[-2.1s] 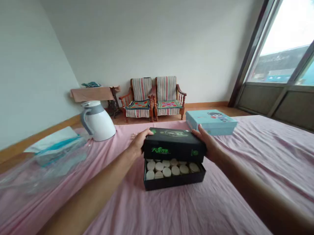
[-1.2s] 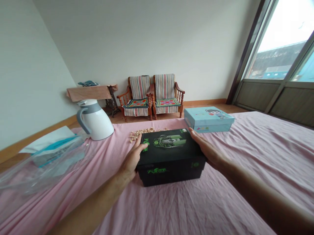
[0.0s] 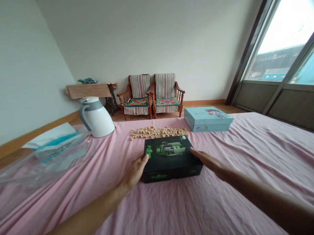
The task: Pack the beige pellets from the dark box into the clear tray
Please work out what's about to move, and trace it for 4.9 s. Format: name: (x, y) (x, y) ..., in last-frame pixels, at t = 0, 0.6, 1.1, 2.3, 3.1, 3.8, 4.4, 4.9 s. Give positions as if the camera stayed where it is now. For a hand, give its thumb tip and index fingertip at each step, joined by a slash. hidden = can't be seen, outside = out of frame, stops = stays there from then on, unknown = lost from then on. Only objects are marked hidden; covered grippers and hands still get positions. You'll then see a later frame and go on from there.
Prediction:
black box lid with green print: (172, 157) (170, 154) (166, 112) (169, 119) stops
clear plastic tray: (42, 167) (42, 167) (42, 167) (42, 167) (42, 167) (57, 161) (148, 169) (110, 133)
left hand: (150, 154)/(153, 152) (149, 155)/(154, 153) (152, 112)/(153, 111) (161, 115)/(160, 116) (140, 157)/(142, 142) (54, 180)/(53, 182) (123, 195)/(124, 207) (115, 147)/(116, 148)
right hand: (190, 147)/(185, 155) (185, 148)/(183, 154) (179, 109)/(178, 111) (177, 116)/(177, 117) (166, 154)/(163, 150) (161, 166)/(157, 163) (173, 145)/(170, 145) (169, 148)/(168, 148)

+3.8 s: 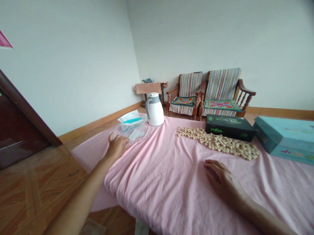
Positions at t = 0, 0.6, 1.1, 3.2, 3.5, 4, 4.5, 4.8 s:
clear plastic tray: (130, 133) (195, 169) (163, 123) (170, 124) stops
pile of beige pellets: (221, 143) (221, 143) (221, 143) (219, 145) (219, 148) (209, 155) stops
left hand: (129, 143)/(128, 145) (174, 179)/(174, 190) (166, 136)/(166, 136) (202, 141)/(199, 140) (211, 151)/(206, 147) (192, 135)/(188, 134) (193, 134)/(190, 133) (198, 139)/(196, 138)
right hand: (209, 173)/(203, 167) (233, 157)/(226, 155) (224, 158)/(221, 157) (201, 137)/(201, 139) (209, 146)/(209, 148) (218, 134)/(218, 136) (208, 133)/(208, 134) (207, 137)/(207, 137)

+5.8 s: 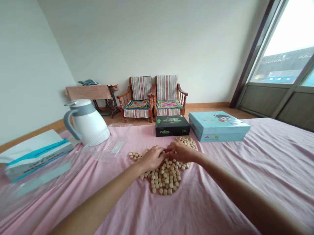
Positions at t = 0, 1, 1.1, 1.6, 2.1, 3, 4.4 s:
clear plastic tray: (112, 143) (112, 143) (112, 143) (112, 143) (117, 145) (127, 164) (118, 164)
pile of beige pellets: (167, 172) (169, 169) (170, 171) (172, 178) stops
left hand: (163, 151)/(165, 151) (165, 153)/(165, 146) (168, 155)/(168, 146) (152, 148)/(154, 139) (115, 159)/(112, 160) (111, 151)/(111, 152) (109, 162)/(109, 150)
right hand: (170, 150)/(168, 153) (173, 147)/(170, 145) (174, 150)/(170, 148) (169, 142)/(164, 143) (173, 157)/(168, 157) (167, 152)/(162, 151) (156, 150)/(151, 150)

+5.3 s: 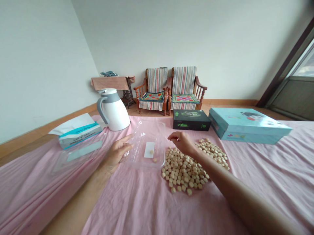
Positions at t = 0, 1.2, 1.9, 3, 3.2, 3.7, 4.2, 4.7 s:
right hand: (172, 140)/(167, 140) (181, 146)/(178, 146) (174, 133)/(173, 132) (172, 136)/(170, 134) (182, 149)/(179, 150) (174, 142)/(170, 139) (173, 156)/(170, 154) (170, 141)/(168, 138)

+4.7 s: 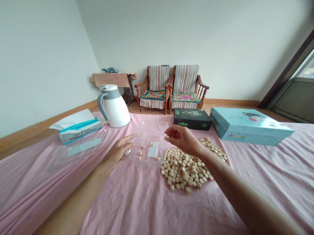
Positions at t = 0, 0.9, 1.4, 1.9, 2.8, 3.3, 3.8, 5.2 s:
right hand: (171, 139)/(168, 136) (173, 136)/(170, 134) (179, 163)/(173, 161) (174, 138)/(170, 136) (173, 144)/(171, 142) (169, 151)/(165, 153) (170, 154)/(168, 154) (164, 141)/(161, 141)

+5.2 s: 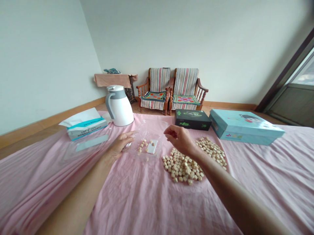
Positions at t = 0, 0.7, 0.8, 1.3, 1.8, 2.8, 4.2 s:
right hand: (168, 138)/(165, 138) (173, 153)/(169, 152) (171, 147)/(168, 146) (168, 155)/(166, 156) (169, 146)/(167, 145) (170, 148)/(167, 147) (192, 147)/(187, 149)

